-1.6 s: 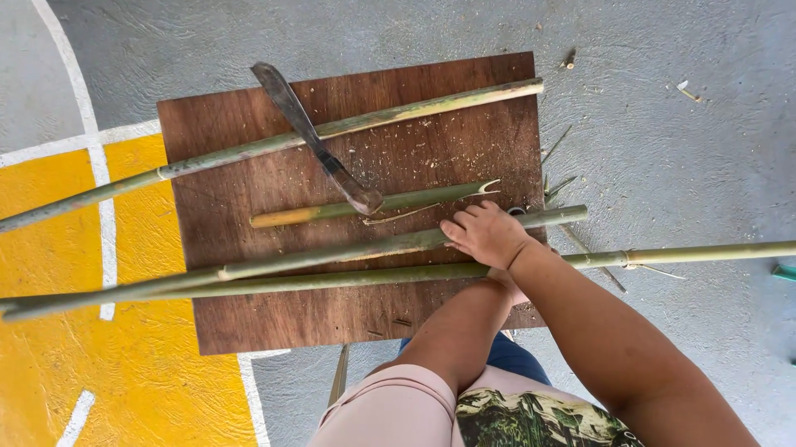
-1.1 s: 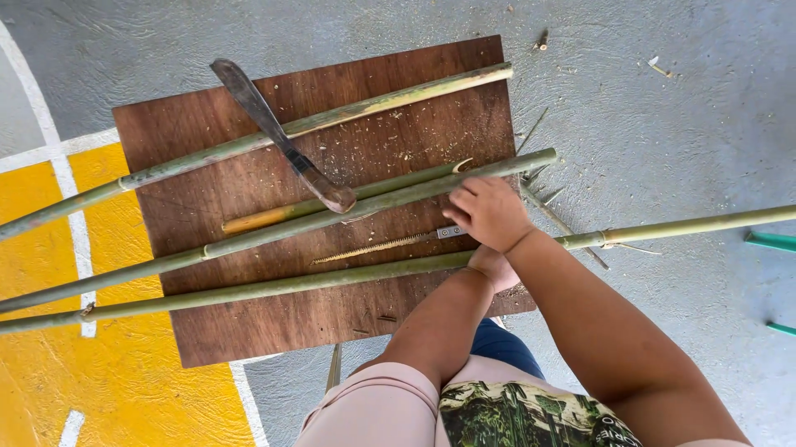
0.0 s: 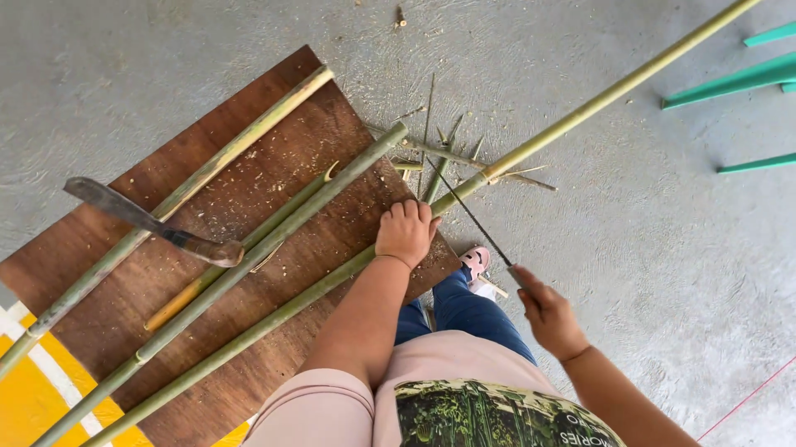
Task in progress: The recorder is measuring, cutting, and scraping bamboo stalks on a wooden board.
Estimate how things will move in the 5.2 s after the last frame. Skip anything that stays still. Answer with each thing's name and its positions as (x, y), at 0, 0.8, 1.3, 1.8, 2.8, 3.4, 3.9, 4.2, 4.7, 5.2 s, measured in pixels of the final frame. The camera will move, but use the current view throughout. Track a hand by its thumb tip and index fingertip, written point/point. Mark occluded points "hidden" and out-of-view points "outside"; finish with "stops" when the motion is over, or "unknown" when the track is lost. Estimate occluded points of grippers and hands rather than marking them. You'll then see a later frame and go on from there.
long green bamboo pole: (423, 216) (433, 210) (438, 204) (437, 205) (429, 219) stops
narrow hand saw: (489, 237) (511, 256) (508, 251) (485, 225) (445, 195) (443, 198) (474, 228) (458, 210) (440, 185) (445, 199)
right hand: (522, 292)/(519, 267) (547, 312)/(537, 281) (543, 312)/(530, 278) (515, 277)/(506, 247) (474, 245)/(462, 215) (465, 239)/(461, 217) (498, 265)/(487, 245) (479, 248)/(471, 227) (464, 225)/(456, 204) (469, 238)/(461, 214)

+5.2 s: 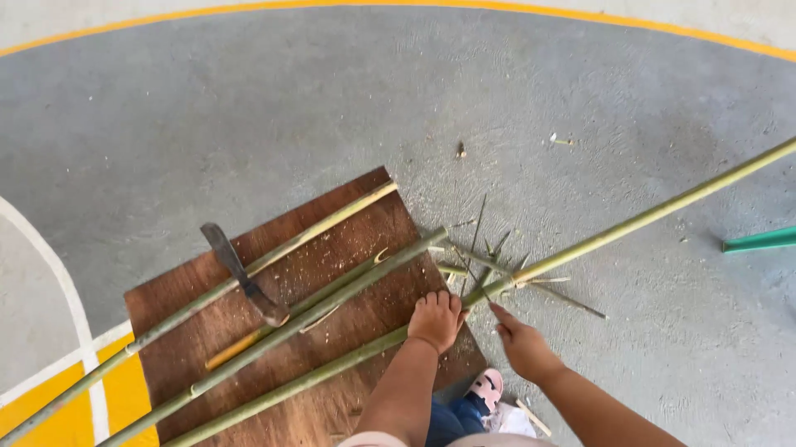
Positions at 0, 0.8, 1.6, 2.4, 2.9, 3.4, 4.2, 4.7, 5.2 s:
narrow hand saw: (479, 287) (478, 286) (512, 339) (477, 296) (507, 332) (508, 336) (488, 305) (512, 324) (495, 342)
right hand: (499, 326)/(492, 303) (499, 329)/(493, 304) (538, 396)/(537, 365) (500, 337)/(495, 316) (539, 385)/(530, 356) (542, 392)/(532, 360) (517, 355)/(511, 330) (538, 377)/(527, 347) (496, 367)/(506, 332)

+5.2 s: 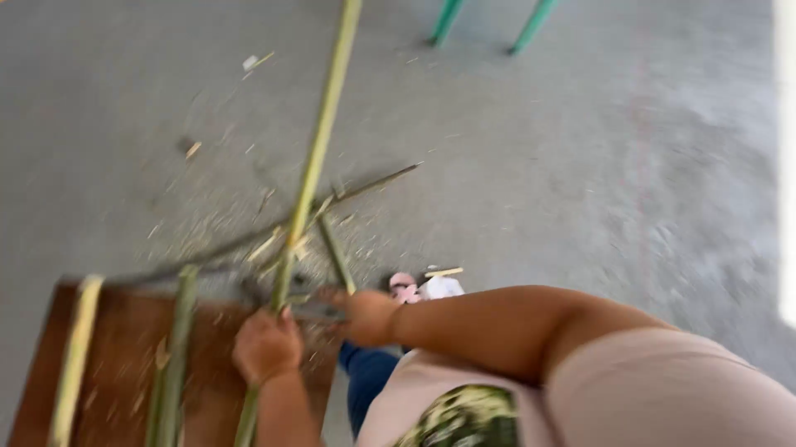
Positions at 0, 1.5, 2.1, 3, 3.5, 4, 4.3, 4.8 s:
long green bamboo pole: (277, 308) (280, 300) (277, 299) (278, 295) stops
narrow hand saw: (318, 310) (345, 298) (351, 289) (283, 272) (330, 286) (366, 291) (272, 273) (314, 276)
left hand: (287, 308)/(270, 323) (289, 298)/(267, 310) (287, 297)/(266, 309) (285, 297)/(263, 305) stops
right hand: (334, 329)/(321, 291) (404, 321)/(388, 314) (414, 315)/(398, 307) (323, 293)/(312, 287) (384, 306)/(372, 299) (422, 313)/(407, 305) (309, 305)/(301, 287) (355, 300)/(350, 284)

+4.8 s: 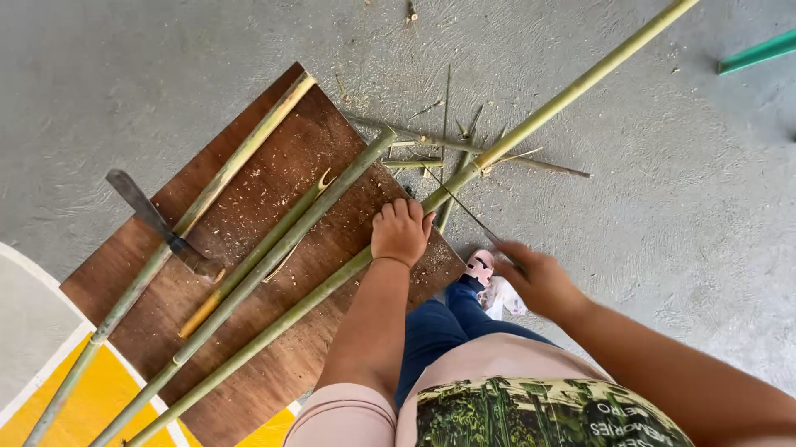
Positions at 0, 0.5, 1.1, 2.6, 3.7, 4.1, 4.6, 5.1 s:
long green bamboo pole: (425, 206) (424, 208) (425, 206) (379, 239) (397, 221) (418, 210) (419, 208) (416, 204)
narrow hand saw: (475, 220) (509, 254) (521, 259) (440, 195) (456, 215) (455, 211) (490, 239) (475, 228)
right hand: (497, 265)/(497, 248) (549, 322)/(548, 307) (574, 324)/(563, 308) (469, 236)/(467, 223) (475, 259)/(475, 243) (483, 261)/(480, 247) (529, 298)/(522, 284) (513, 284)/(506, 272)

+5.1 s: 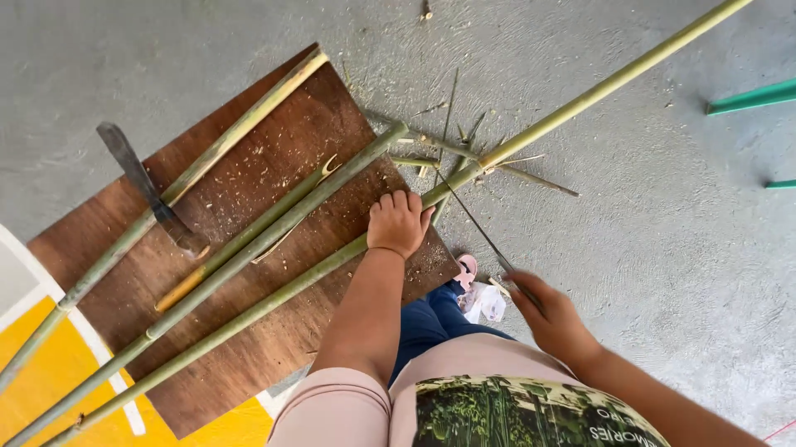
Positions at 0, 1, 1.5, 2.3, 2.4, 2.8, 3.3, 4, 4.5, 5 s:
narrow hand saw: (483, 232) (452, 199) (492, 242) (454, 196) (462, 201) (469, 225) (494, 252) (474, 230) (497, 256) (499, 258)
left hand: (430, 211)/(408, 203) (427, 210)/(406, 202) (427, 206)/(406, 197) (423, 204)/(402, 200) (425, 204)/(403, 199) (424, 205)/(402, 198) (419, 203)/(397, 197) stops
right hand: (514, 292)/(508, 279) (475, 243)/(469, 232) (533, 303)/(519, 291) (470, 236)/(463, 224) (482, 247)/(473, 235) (485, 267)/(475, 255) (526, 306)/(514, 290) (500, 277)/(490, 262) (541, 312)/(538, 286) (538, 311)/(534, 314)

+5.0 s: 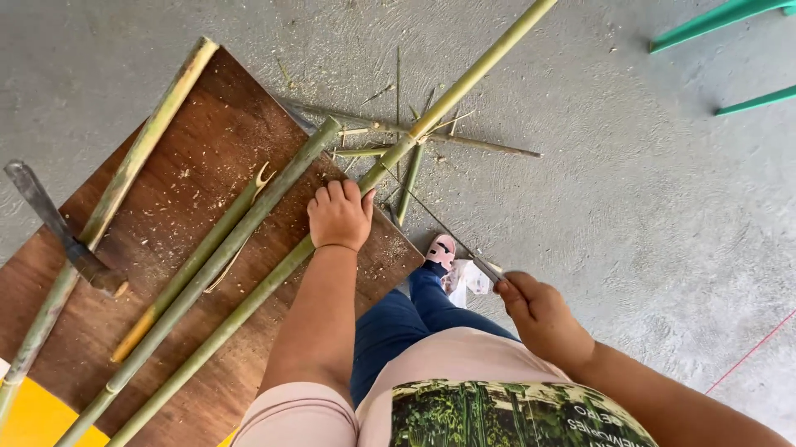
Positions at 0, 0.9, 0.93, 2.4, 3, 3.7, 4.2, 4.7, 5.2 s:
long green bamboo pole: (362, 186) (363, 183) (363, 180) (363, 181) (359, 180) (357, 185) (361, 187) (354, 204) (350, 207)
narrow hand saw: (456, 240) (410, 188) (422, 197) (449, 222) (445, 221) (395, 182) (399, 176) (406, 178) (408, 174)
left hand: (372, 189)/(349, 186) (372, 191)/(348, 186) (372, 191)/(348, 186) (371, 190)/(348, 189) (367, 187)/(344, 185) (366, 188)/(342, 187) (360, 186)/(346, 184) (366, 208)/(345, 207) (363, 207)/(345, 233)
right hand: (502, 285)/(500, 288) (447, 223)/(448, 228) (460, 237)/(461, 243) (497, 266)/(496, 277) (486, 260)/(488, 269) (430, 216)/(437, 223) (436, 211)/(439, 213) (440, 218)/(444, 221) (443, 217)/(446, 222)

